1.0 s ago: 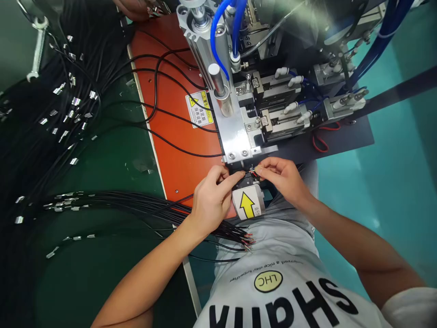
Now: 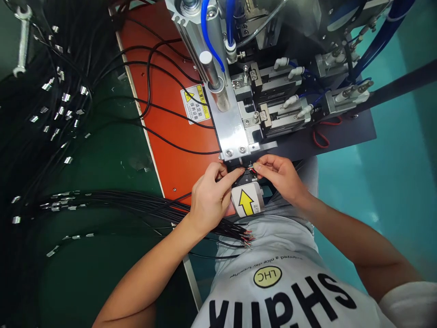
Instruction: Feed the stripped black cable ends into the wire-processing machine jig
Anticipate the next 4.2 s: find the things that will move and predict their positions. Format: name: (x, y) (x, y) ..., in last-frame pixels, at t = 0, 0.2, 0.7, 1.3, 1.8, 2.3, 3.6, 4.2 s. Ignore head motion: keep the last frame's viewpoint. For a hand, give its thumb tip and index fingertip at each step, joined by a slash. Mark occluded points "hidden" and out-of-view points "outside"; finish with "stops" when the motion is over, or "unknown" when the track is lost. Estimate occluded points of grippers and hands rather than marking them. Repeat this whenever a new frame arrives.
left hand: (228, 181)/(243, 171) (228, 181)/(243, 171) (228, 181)/(243, 172) (230, 180)/(243, 170) (230, 180)/(243, 171) (231, 180)/(244, 171) (230, 182)/(244, 173) (226, 187)/(235, 176)
right hand: (253, 166)/(256, 170) (253, 167)/(256, 171) (254, 166)/(257, 170) (253, 164)/(256, 167) (251, 163)/(252, 166) (256, 167)/(254, 168) (257, 171)/(258, 173) (266, 170)/(259, 165)

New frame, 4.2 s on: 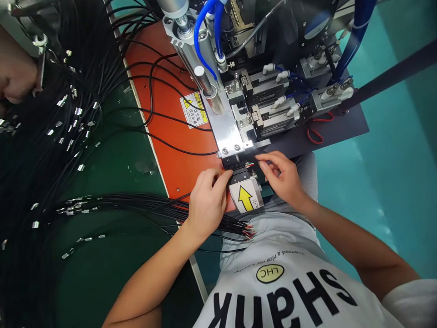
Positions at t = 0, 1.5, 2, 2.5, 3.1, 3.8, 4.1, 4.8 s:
black cable with stripped end: (167, 203) (143, 168) (125, 118) (135, 120) stops
black cable with stripped end: hidden hidden hidden (115, 287) (100, 259) (124, 240) (115, 249) (109, 244)
left hand: (225, 183)/(232, 172) (126, 188)/(123, 181) (112, 145)/(103, 133) (91, 269)/(69, 296) (182, 230)/(186, 209) (206, 212)/(212, 204) (238, 208)/(243, 204) (238, 207)/(236, 207)
right hand: (261, 166)/(254, 161) (293, 176)/(290, 174) unknown

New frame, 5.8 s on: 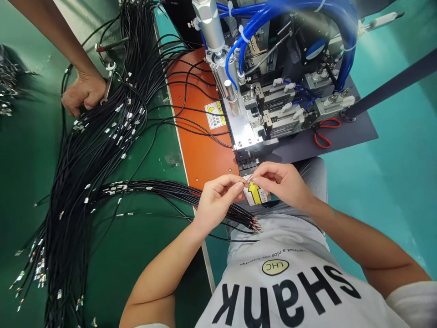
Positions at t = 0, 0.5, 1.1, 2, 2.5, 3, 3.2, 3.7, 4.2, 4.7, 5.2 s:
black cable with stripped end: (157, 200) (155, 198) (152, 204) (153, 212) (158, 218) (156, 219) (157, 219) (150, 217) (154, 201) (166, 179) (167, 178)
left hand: (244, 185)/(247, 186) (242, 184)/(243, 182) (246, 185)/(242, 187) (248, 183)/(247, 183) (248, 181)/(243, 183) (249, 183)/(246, 185) (251, 183)/(247, 185) (254, 198)/(262, 194) (242, 167)/(248, 161) stops
right hand: (253, 181)/(254, 182) (255, 183)/(255, 184) (250, 182)/(252, 184) (252, 185)/(253, 189) (252, 185)/(252, 190) (256, 180)/(251, 180) (253, 182)/(253, 183) (259, 186)/(261, 192) (257, 157)/(260, 160) stops

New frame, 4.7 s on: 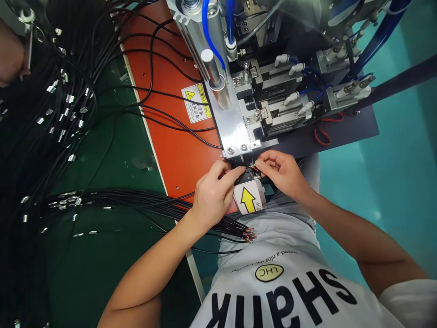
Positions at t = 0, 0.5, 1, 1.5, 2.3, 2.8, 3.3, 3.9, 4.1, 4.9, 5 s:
right hand: (255, 163)/(258, 166) (256, 163)/(258, 165) (256, 163)/(258, 165) (258, 163)/(259, 165) (257, 170)/(258, 170) (259, 166)/(259, 168) (255, 162)/(250, 159) (252, 162)/(252, 162) stops

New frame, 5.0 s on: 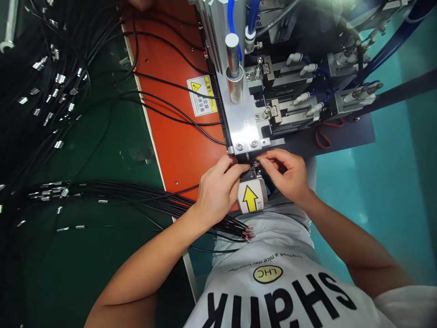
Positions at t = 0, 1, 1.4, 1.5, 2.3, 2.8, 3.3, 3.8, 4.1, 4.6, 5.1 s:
black cable with stripped end: (121, 201) (122, 200) (122, 201) (122, 201) (124, 199) (125, 199) (126, 200) (123, 199) (125, 199) (129, 192) (122, 179)
left hand: (239, 173)/(249, 168) (239, 173)/(249, 169) (239, 173)/(249, 169) (239, 173)/(249, 169) (239, 174)/(249, 168) (239, 173)/(249, 169) (240, 173)/(250, 169) (239, 175)/(249, 169) (240, 174)/(248, 170) (236, 176)/(246, 169) (221, 196)/(228, 173)
right hand: (263, 161)/(259, 160) (262, 161)/(258, 162) (262, 163)/(258, 163) (263, 163)/(260, 164) (261, 161)/(262, 163) (261, 161)/(263, 164) (261, 163)/(260, 165) (266, 162)/(267, 163) (262, 165)/(265, 166) stops

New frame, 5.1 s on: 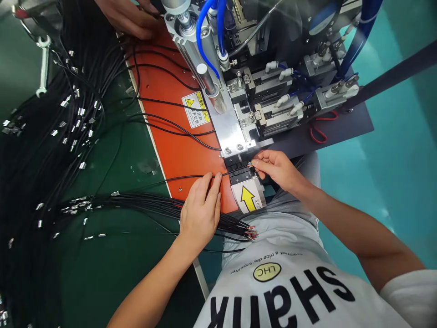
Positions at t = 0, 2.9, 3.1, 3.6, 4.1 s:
black cable with stripped end: hidden (35, 273) (126, 216) (130, 232) (126, 222)
left hand: (219, 198)/(222, 176) (39, 275)/(47, 272) (118, 223)/(129, 222) (213, 212)/(223, 206) (243, 201)/(247, 197)
right hand: (251, 162)/(254, 166) (263, 226)/(254, 206) (226, 263)/(205, 234) (249, 211)/(246, 198) (265, 186)/(263, 185)

